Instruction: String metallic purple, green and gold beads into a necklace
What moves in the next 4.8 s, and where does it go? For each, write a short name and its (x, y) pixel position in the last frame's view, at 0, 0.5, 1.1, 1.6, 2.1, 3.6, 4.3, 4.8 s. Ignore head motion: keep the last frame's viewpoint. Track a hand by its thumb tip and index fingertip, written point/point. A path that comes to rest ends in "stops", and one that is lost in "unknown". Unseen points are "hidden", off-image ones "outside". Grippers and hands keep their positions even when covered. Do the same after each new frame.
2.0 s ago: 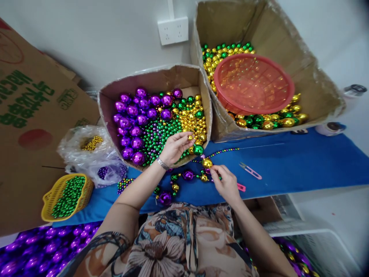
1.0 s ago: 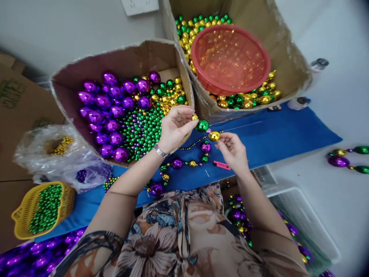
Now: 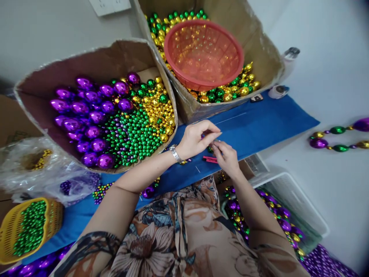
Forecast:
purple, green and gold bead necklace: (155, 183) (155, 183) (163, 169) (155, 175) (154, 177) (155, 183) (156, 184) (143, 183)
long beading needle: (213, 142) (231, 126) (262, 118) (278, 97) (309, 79) (250, 101) (249, 95) (245, 95)
small gold bead: hidden hidden (232, 141) (226, 136) (220, 138) (216, 139) (209, 135) (209, 142)
left hand: (220, 134)/(218, 134) (216, 155)/(221, 140) (234, 149)/(224, 141) (229, 144)/(218, 137) (224, 144)/(214, 136) (186, 179)/(186, 168) (160, 189)/(166, 180) (181, 179)/(185, 165)
right hand: (213, 147)/(209, 143) (220, 145)/(216, 144) (254, 126)/(249, 127) (277, 102)/(270, 104) (291, 92)/(283, 97) (246, 108)/(239, 109) (239, 110)/(234, 111) (232, 115)/(228, 118)

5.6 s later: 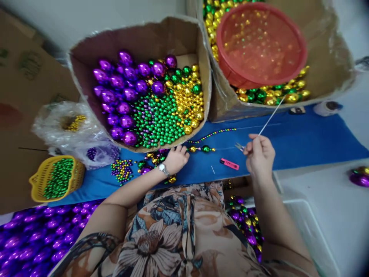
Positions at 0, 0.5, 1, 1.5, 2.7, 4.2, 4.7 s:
purple, green and gold bead necklace: (161, 157) (170, 161) stops
long beading needle: (270, 119) (212, 132) (197, 139) (191, 140) (196, 143) (195, 137) (208, 137)
large purple bead: hidden (145, 83) (170, 109) (175, 117) (185, 130) (202, 144) (215, 140)
small green bead: hidden hidden hidden hidden hidden (187, 121) (201, 129)
left hand: (187, 158)/(186, 157) (165, 95)/(158, 81) (168, 107)/(172, 105) (173, 113)/(174, 115) (191, 135)/(184, 123) (187, 122)/(190, 119) (202, 133)/(199, 125)
right hand: (257, 137)/(251, 137) (212, 149)/(207, 147) (204, 151)/(199, 148) (202, 156)/(197, 152) (204, 155)/(199, 152) (210, 155)/(205, 155) (225, 149)/(222, 143)

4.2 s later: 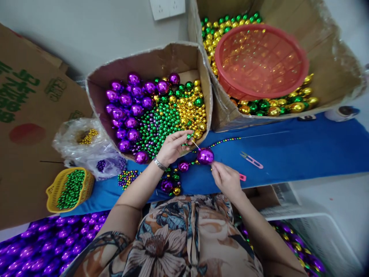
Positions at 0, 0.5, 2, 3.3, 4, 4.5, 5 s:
long beading needle: (199, 149) (211, 149) (223, 169) (248, 139) (238, 142) (204, 152) (203, 154)
large purple bead: (205, 156) (218, 153) (220, 174) (214, 170) (211, 166) stops
small green bead: (189, 136) (202, 145) hidden (224, 172) (221, 174) hidden hidden
left hand: (189, 136)/(193, 133) (204, 148)/(201, 140) (222, 183)/(225, 174) (217, 177)/(222, 168) (198, 145)/(197, 138) (192, 137)/(192, 131) (190, 137)/(191, 132)
right hand: (214, 167)/(210, 167) (230, 161)/(226, 156) (224, 169)/(217, 165) (241, 160)/(233, 155) (232, 162)/(225, 157) (214, 169)/(209, 164) (213, 169)/(209, 164)

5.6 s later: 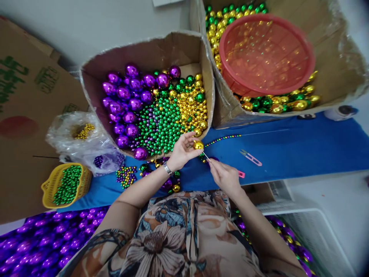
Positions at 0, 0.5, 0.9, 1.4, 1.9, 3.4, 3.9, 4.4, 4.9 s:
purple, green and gold bead necklace: (175, 177) (175, 177) (175, 177) (175, 177) (175, 177) (175, 177) (175, 177) (184, 164) (188, 167)
long beading needle: (205, 155) (205, 146) (207, 145) (207, 146) (204, 146) (198, 152) (222, 162) (229, 170) (285, 161)
shiny gold bead: (198, 146) (212, 155) (213, 155) (214, 155) (211, 156) (206, 160) (224, 163) hidden hidden
small purple bead: hidden hidden hidden hidden hidden (189, 141) (220, 160) hidden hidden
left hand: (202, 152)/(196, 134) (183, 137)/(185, 134) (189, 139)/(188, 137) (191, 135)/(191, 132) (152, 137)/(153, 136) (190, 140)/(191, 136) (221, 158)/(221, 153) (226, 175)/(228, 176) (231, 168)/(230, 169)
right hand: (212, 165)/(207, 160) (216, 164)/(212, 161) (217, 164)/(214, 161) (217, 164)/(214, 161) (215, 164)/(211, 162) (212, 168)/(209, 165) (229, 169)/(225, 164) (232, 179)/(227, 171) (270, 162)/(265, 163)

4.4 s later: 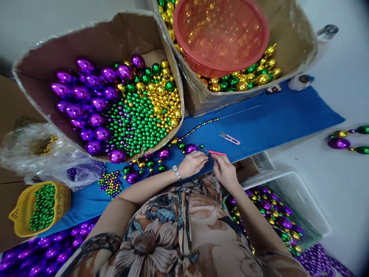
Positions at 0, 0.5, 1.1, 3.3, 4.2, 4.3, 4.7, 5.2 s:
purple, green and gold bead necklace: (159, 158) (158, 159) (157, 161) (157, 177) stops
long beading needle: (210, 155) (253, 136) (257, 123) hidden hidden hidden hidden hidden
large purple bead: (191, 149) (191, 149) hidden (184, 157) (181, 153) (180, 153) (176, 156) (181, 156)
left hand: (207, 160)/(210, 160) (210, 152)/(210, 154) (202, 144)/(200, 147) (199, 145)/(199, 145) (187, 146)/(193, 144) (186, 146)/(194, 144) (186, 141)/(188, 139) (190, 146)/(193, 144)
right hand: (214, 163)/(209, 156) (241, 139)/(238, 141) (249, 120)/(253, 118) (168, 131)/(162, 128) (193, 136)/(187, 139) (189, 139)/(185, 143) (192, 141)/(191, 143) (194, 136)/(188, 137)

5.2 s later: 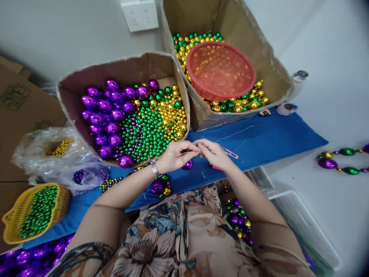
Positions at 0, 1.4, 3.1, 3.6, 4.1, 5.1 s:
purple, green and gold bead necklace: (163, 180) (162, 181) hidden hidden hidden (167, 145)
large purple bead: (187, 164) (182, 162) hidden hidden hidden (139, 64)
left hand: (198, 153)/(200, 152) (180, 145)/(179, 150) unknown
right hand: (200, 146)/(194, 147) (199, 154)/(201, 159) unknown

